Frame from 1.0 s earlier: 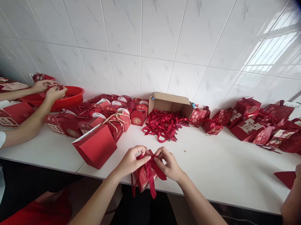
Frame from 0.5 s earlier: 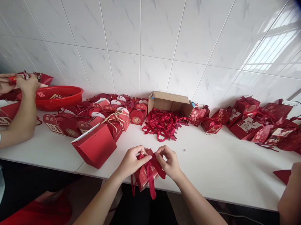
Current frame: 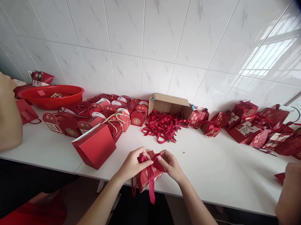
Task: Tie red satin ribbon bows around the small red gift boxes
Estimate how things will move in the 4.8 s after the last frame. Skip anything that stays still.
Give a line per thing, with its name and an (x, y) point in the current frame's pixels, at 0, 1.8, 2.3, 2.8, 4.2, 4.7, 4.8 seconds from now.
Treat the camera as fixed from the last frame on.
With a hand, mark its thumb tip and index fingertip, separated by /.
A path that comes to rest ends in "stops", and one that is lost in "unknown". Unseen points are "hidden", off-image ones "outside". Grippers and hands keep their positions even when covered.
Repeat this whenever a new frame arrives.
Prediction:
small red patterned gift box: (148, 174) (181, 185) (276, 150) stops
red satin ribbon bow: (150, 166) (197, 180) hidden hidden hidden hidden hidden
plain red tapered gift box: (95, 147) (95, 147) (95, 147) (95, 147) (95, 147) (121, 147) (129, 151)
left hand: (152, 160)/(146, 160) (172, 161)/(167, 157) unknown
right hand: (158, 156)/(159, 159) (212, 174)/(220, 168) (222, 175)/(228, 172) (221, 178)/(225, 173) (181, 145)/(184, 139) unknown

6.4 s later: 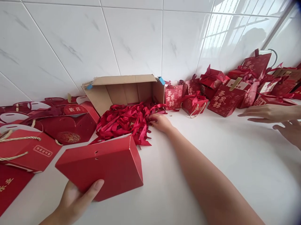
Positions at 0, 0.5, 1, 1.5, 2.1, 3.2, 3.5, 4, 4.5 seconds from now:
plain red tapered gift box: (103, 167) (97, 156) (80, 174) (80, 174) (80, 174) (80, 174) (78, 174) (89, 165) (108, 148)
dark red strap with gold stud: hidden (153, 113) hidden hidden hidden hidden hidden hidden (142, 109)
left hand: (103, 177)/(98, 152) (97, 164)/(90, 151) unknown
right hand: (154, 118)/(153, 115) (153, 111)/(149, 108) unknown

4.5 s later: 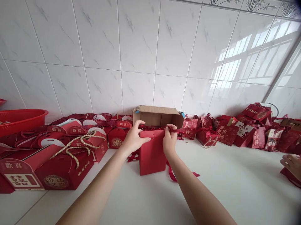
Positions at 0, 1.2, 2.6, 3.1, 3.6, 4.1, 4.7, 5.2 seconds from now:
plain red tapered gift box: (152, 152) (153, 145) (159, 147) (174, 196) (156, 171) (156, 161) (161, 153) (169, 137)
dark red strap with gold stud: (179, 131) (190, 144) (195, 136) (166, 156) (170, 142) (178, 136) (180, 141) (197, 148)
left hand: (152, 137)/(146, 126) (141, 117)/(141, 124) (154, 131)/(157, 130) (148, 140)/(165, 133) (149, 138)/(154, 133) (149, 141)/(162, 130) (150, 156)/(167, 133) (155, 149)/(158, 125)
right hand: (167, 127)/(167, 127) (165, 128)/(163, 128) (166, 129)/(177, 114) (153, 205)/(160, 183) (158, 158)/(170, 146) (159, 150)/(172, 140) (162, 148)/(178, 140) (170, 145)/(190, 145)

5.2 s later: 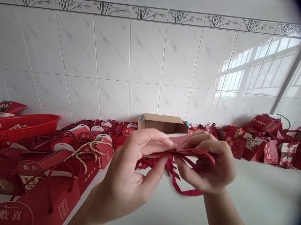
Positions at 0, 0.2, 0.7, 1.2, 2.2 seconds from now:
plain red tapered gift box: (175, 147) (172, 142) (172, 146) (170, 160) (166, 164)
dark red strap with gold stud: (202, 159) (204, 167) (203, 171) (195, 164) (189, 157)
left hand: (163, 159)/(167, 138) (164, 160)/(173, 153) (161, 164)/(169, 172) (159, 162)/(156, 169) (159, 156)/(166, 147)
right hand: (177, 156)/(196, 156) (175, 161)/(196, 163) (175, 161)/(192, 166) (171, 162)/(187, 167) (170, 158)/(190, 165)

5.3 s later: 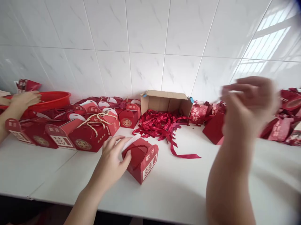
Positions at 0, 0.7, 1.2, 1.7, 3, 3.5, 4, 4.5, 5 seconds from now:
red gift box with red cord handles: (141, 160) (141, 157) (141, 157) (138, 157) (127, 159) (129, 160) (130, 160) (133, 166) (131, 163)
long red satin ribbon: hidden (169, 132) (209, 90) hidden (140, 180) (130, 180) (132, 184) (143, 202) (143, 200)
left hand: (129, 150)/(131, 137) (116, 145)/(112, 140) (108, 148)/(111, 139) (130, 149)/(115, 134) (124, 151)/(127, 154) (119, 149)/(122, 152) (122, 149)/(124, 152) (131, 156)/(134, 158) (134, 164)/(138, 149)

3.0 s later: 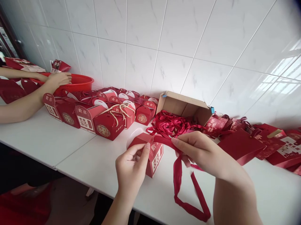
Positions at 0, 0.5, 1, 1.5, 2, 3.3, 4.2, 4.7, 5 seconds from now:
red gift box with red cord handles: (148, 154) (150, 156) (151, 156) (152, 162) (152, 159) (153, 169) (160, 174) stops
long red satin ribbon: (178, 181) (173, 179) (168, 182) (172, 203) (176, 201) (177, 167) (158, 157) (164, 155) (164, 157)
left hand: (150, 146)/(150, 149) (146, 143)/(145, 146) (148, 144)/(147, 147) (157, 153)/(157, 155) (161, 161)/(166, 147) (142, 147)/(140, 144) (71, 137)/(75, 135) (144, 163)/(143, 177) (129, 140)/(132, 142)
right hand: (172, 140)/(187, 161) (170, 134)/(183, 158) (163, 143)/(179, 161) (168, 154)/(184, 161) (165, 151)/(166, 150) (156, 144)/(161, 149) (193, 141)/(192, 150) (184, 179)/(173, 179) (202, 162)/(191, 155)

